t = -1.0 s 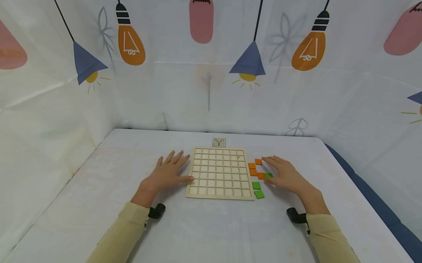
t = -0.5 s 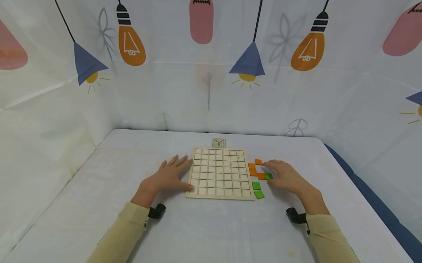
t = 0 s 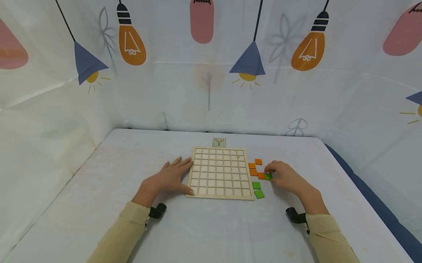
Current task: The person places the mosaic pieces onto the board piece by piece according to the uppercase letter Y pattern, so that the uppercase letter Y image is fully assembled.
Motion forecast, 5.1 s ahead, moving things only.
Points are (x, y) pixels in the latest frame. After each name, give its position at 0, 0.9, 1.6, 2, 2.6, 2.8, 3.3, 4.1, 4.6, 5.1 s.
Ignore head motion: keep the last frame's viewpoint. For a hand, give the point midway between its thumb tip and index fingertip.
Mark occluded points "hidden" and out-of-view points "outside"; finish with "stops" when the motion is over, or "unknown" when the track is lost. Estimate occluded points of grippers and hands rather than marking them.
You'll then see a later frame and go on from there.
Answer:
green square mosaic tile: (268, 176) (268, 176) (263, 174) (258, 173) (245, 172) (241, 173) (234, 176) (223, 181) stops
right hand: (271, 179) (272, 180) (267, 178) (260, 178) (248, 175) (244, 177) (237, 180) (225, 187) stops

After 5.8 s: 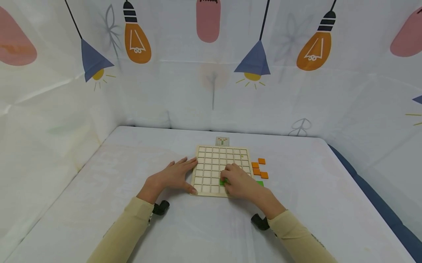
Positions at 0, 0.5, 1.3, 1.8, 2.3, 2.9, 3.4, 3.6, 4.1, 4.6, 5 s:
right hand: (225, 186) (226, 186) (233, 183) (242, 183) (252, 184) (260, 188) (260, 189) (260, 189) (260, 190) (260, 189) (256, 186)

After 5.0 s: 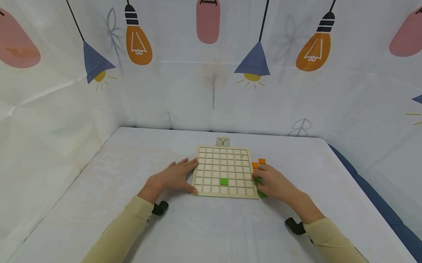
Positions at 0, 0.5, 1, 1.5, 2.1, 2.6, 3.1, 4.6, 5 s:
green square mosaic tile: (258, 181) (253, 180) (248, 178) (243, 177) (237, 176) (231, 176) (226, 174) stops
right hand: (257, 185) (253, 184) (248, 182) (242, 181) (236, 179) (229, 180) (225, 177) stops

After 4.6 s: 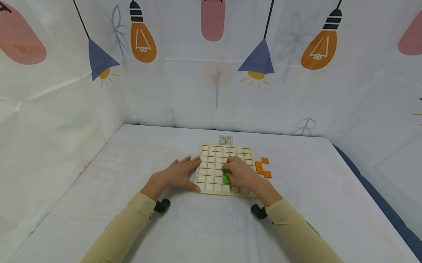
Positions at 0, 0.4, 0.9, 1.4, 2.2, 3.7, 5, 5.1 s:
right hand: (225, 174) (225, 174) (228, 174) (232, 178) (247, 181) (264, 194) (267, 195) (267, 195)

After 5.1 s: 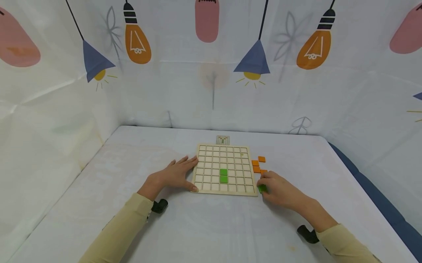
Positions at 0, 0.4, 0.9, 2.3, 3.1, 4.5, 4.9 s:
green square mosaic tile: (262, 188) (261, 187) (258, 185) (241, 174) (232, 168) (224, 164) (223, 166)
right hand: (264, 194) (263, 192) (258, 190) (239, 178) (229, 171) (221, 167) (221, 167)

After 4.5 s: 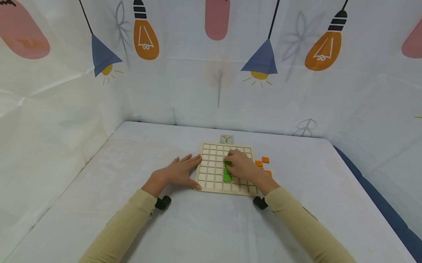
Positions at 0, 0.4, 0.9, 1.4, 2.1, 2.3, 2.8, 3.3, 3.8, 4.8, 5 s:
right hand: (225, 166) (225, 166) (225, 167) (224, 167) (226, 166) (225, 167) (227, 167) (233, 167) (241, 167) (257, 166) (259, 166)

